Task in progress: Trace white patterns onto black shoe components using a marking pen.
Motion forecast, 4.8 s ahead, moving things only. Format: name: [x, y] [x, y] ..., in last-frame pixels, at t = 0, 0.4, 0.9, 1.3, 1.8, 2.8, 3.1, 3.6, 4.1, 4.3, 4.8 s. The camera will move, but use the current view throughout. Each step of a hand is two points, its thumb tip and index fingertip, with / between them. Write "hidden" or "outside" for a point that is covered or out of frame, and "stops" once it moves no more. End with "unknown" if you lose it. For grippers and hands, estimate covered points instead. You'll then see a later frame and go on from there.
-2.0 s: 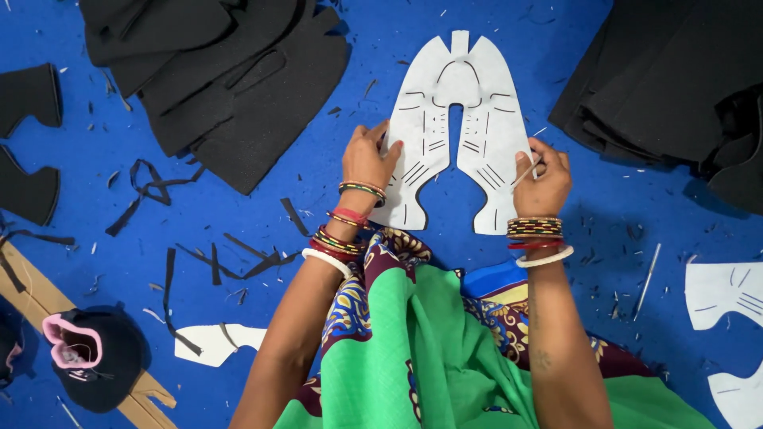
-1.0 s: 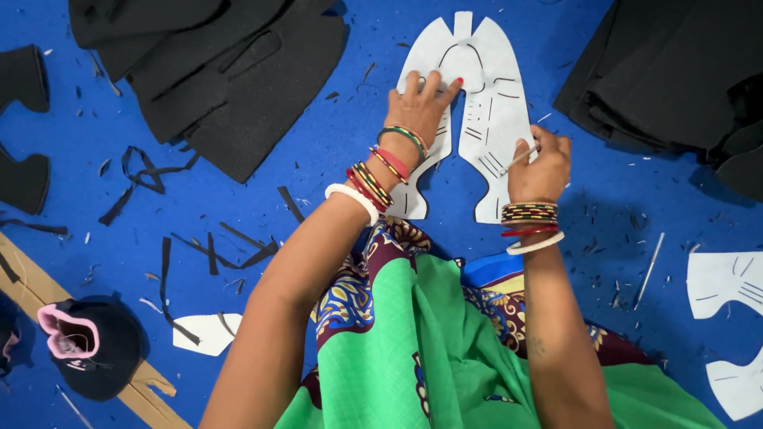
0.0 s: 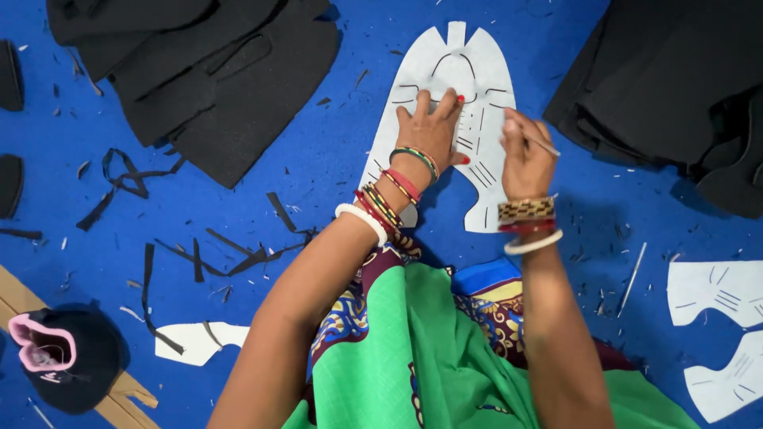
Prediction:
thin marking pen: [535, 141] [509, 98] [499, 86] [503, 96] [516, 84] [541, 89] [524, 70] [487, 50] [495, 64] [464, 59] [476, 36]
right hand: [509, 125]/[509, 113] [477, 102]/[479, 96] [481, 95]/[484, 94] [484, 99]/[484, 97] [490, 92]/[493, 89] [510, 95]/[513, 93] [490, 79]/[493, 76] [467, 57]/[469, 56] [466, 74]/[468, 71] [444, 72]/[445, 69] [454, 53]/[456, 50]

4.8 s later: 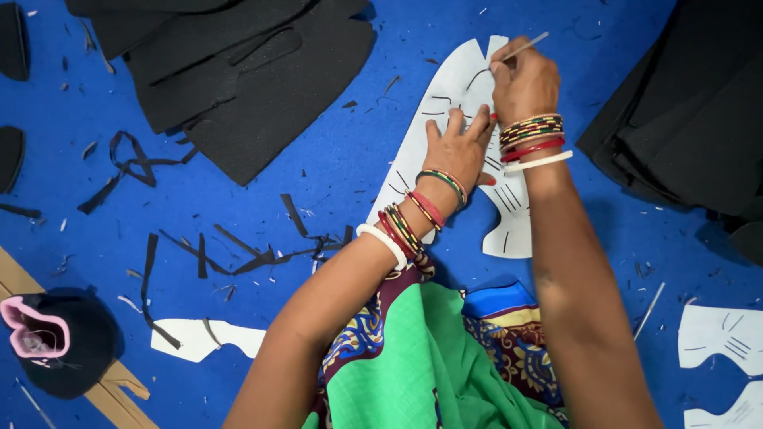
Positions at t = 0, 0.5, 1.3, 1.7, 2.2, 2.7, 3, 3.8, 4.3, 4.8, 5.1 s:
white shoe pattern template: [494, 149] [494, 149] [494, 149] [494, 149] [494, 149] [494, 149] [505, 144] [565, 312] [570, 325] [564, 301] [559, 303]
thin marking pen: [519, 50] [541, 84] [497, 89] [499, 98] [467, 83] [480, 95] hidden hidden hidden [585, 346] [586, 348]
black shoe upper piece: hidden hidden hidden hidden hidden hidden hidden [682, 206] outside outside outside
black shoe upper piece: [266, 77] [266, 77] [266, 77] [266, 77] [266, 77] [266, 77] [266, 77] [266, 77] [266, 77] [294, 79] [304, 92]
left hand: [490, 181]/[487, 119] [460, 194]/[448, 123] [434, 171]/[442, 143] [435, 162]/[440, 142] [431, 163]/[436, 141] [435, 160]/[438, 139] [432, 167]/[447, 138] [638, 165]/[652, 135] outside [364, 130]/[334, 54] [345, 158]/[311, 97]
right hand: [493, 65]/[496, 62] [501, 83]/[504, 79] [474, 102]/[475, 98] [482, 108]/[482, 105] [444, 93]/[444, 90] [461, 101]/[461, 98] [526, 160]/[552, 141] [585, 332]/[608, 324] [593, 341]/[615, 332] [594, 326]/[612, 325] [590, 328]/[609, 326]

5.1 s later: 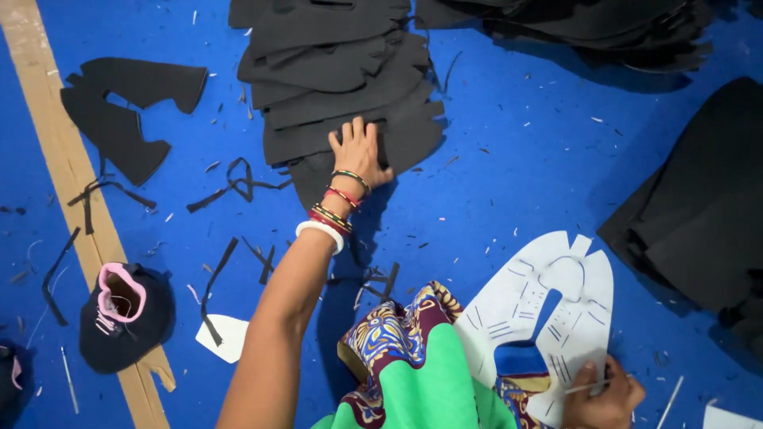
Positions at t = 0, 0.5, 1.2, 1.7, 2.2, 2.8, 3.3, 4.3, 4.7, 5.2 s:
white shoe pattern template: [556, 328] [557, 327] [626, 280] [513, 205] [517, 205] [516, 209] stops
thin marking pen: [585, 386] [602, 391] outside [577, 238] [565, 241] [560, 243] [560, 242] [556, 258] [548, 280] [565, 191]
black shoe upper piece: [360, 145] [500, 195] [506, 216] hidden hidden hidden hidden hidden hidden hidden
left hand: [388, 175]/[374, 127] [490, 186]/[498, 168] [486, 217]/[483, 186] [454, 199]/[452, 179] [459, 206]/[449, 179] [457, 212]/[447, 183] [459, 209]/[454, 168] [511, 209]/[517, 180] [509, 216]/[516, 179] [510, 219]/[515, 180]
right hand: [588, 363]/[607, 365] [597, 364]/[611, 367] [703, 379]/[720, 376] [567, 219]/[573, 215] [562, 227]/[569, 219] [561, 230]/[570, 221] [562, 230]/[570, 221] [560, 243]/[572, 228] [546, 271]/[563, 249] [539, 188]/[537, 181]

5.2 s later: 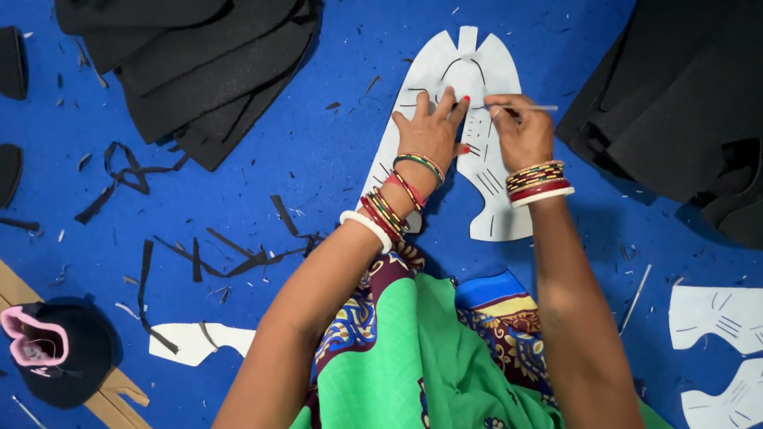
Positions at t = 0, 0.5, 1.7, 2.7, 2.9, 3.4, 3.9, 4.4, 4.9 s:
thin marking pen: [525, 107] [511, 94] [528, 82] [507, 43] [498, 49] [497, 56] [470, 48] [491, 58] [472, 68]
left hand: [464, 150]/[465, 99] [464, 151]/[465, 98] [460, 148]/[463, 98] [461, 147]/[460, 96] [461, 146]/[460, 95] [462, 147]/[461, 96] [461, 143]/[458, 103] [461, 151]/[459, 105] [466, 177]/[441, 124]
right hand: [493, 109]/[491, 99] [489, 103]/[490, 101] [504, 91]/[505, 89] [479, 51]/[480, 49] [477, 55]/[477, 53] [468, 67]/[470, 64] [451, 64]/[452, 61] [458, 77]/[459, 73] [455, 91]/[457, 89]

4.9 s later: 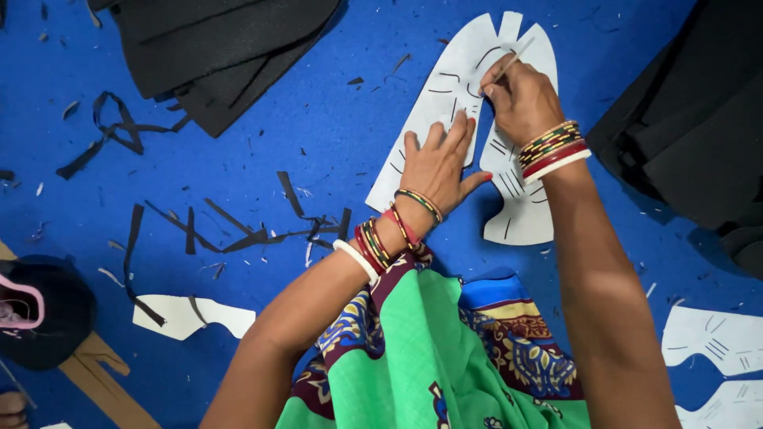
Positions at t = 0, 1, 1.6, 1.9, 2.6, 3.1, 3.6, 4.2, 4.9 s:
white shoe pattern template: [491, 131] [491, 131] [491, 131] [502, 128] [528, 264] [516, 267] [537, 262] [553, 270] [562, 285]
thin marking pen: [508, 63] [476, 52] [492, 73] [532, 177] [550, 274] [564, 343] [570, 344] [577, 344] [606, 378]
black shoe upper piece: hidden hidden hidden hidden [636, 141] outside outside stops
black shoe upper piece: [238, 60] [238, 60] [238, 60] [238, 60] [238, 60] [238, 60] [239, 51] [271, 60] [556, 134]
black shoe upper piece: hidden hidden hidden hidden hidden hidden hidden [226, 104] [342, 196]
left hand: [487, 177]/[467, 119] [485, 175]/[469, 125] [483, 168]/[469, 121] [443, 157]/[469, 114] [648, 122]/[651, 97] outside [318, 43]/outside outside [487, 160]/[494, 109]
right hand: [487, 85]/[488, 84] [451, 67]/[451, 62] [477, 78]/[476, 75] [527, 158]/[567, 145] [568, 313]/[588, 305] [571, 322]/[588, 311] [572, 316]/[593, 309] [582, 319]/[596, 316] [603, 345]/[611, 344]

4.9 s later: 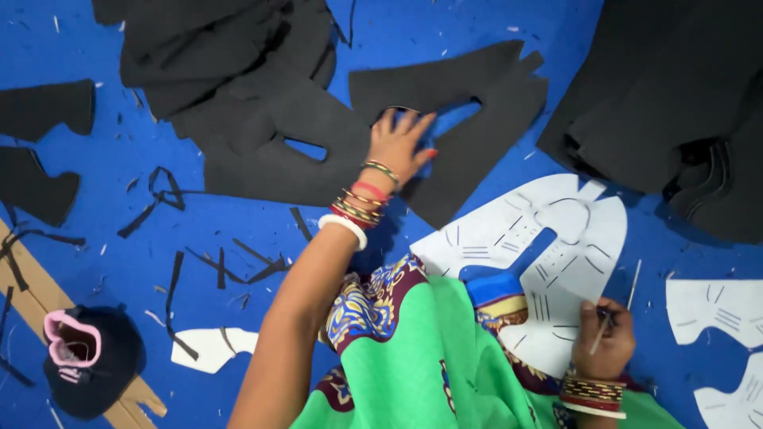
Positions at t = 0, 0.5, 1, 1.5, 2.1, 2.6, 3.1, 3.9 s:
white shoe pattern template: [546, 262] [623, 297] [614, 259] [567, 219] [445, 167] [442, 156] stops
thin marking pen: [600, 334] [697, 415] [748, 412] [709, 363] [518, 167] [496, 176] stops
black shoe upper piece: [459, 107] [450, 115] [441, 157] [435, 164] [436, 184] hidden hidden hidden
black shoe upper piece: [280, 133] [261, 163] stops
left hand: [431, 150]/[426, 110] [422, 132]/[408, 75] [414, 199]/[372, 154] [467, 218]/[457, 158] [366, 160]/[388, 159] [387, 165]/[372, 145] [387, 162]/[372, 145] [388, 168]/[380, 129]
right hand: [587, 300]/[596, 300] [674, 390]/[685, 395] [704, 355]/[714, 346] [663, 303]/[673, 303] [497, 162]/[503, 153] [486, 160]/[493, 151] [486, 157]/[493, 147] [489, 162]/[495, 153]

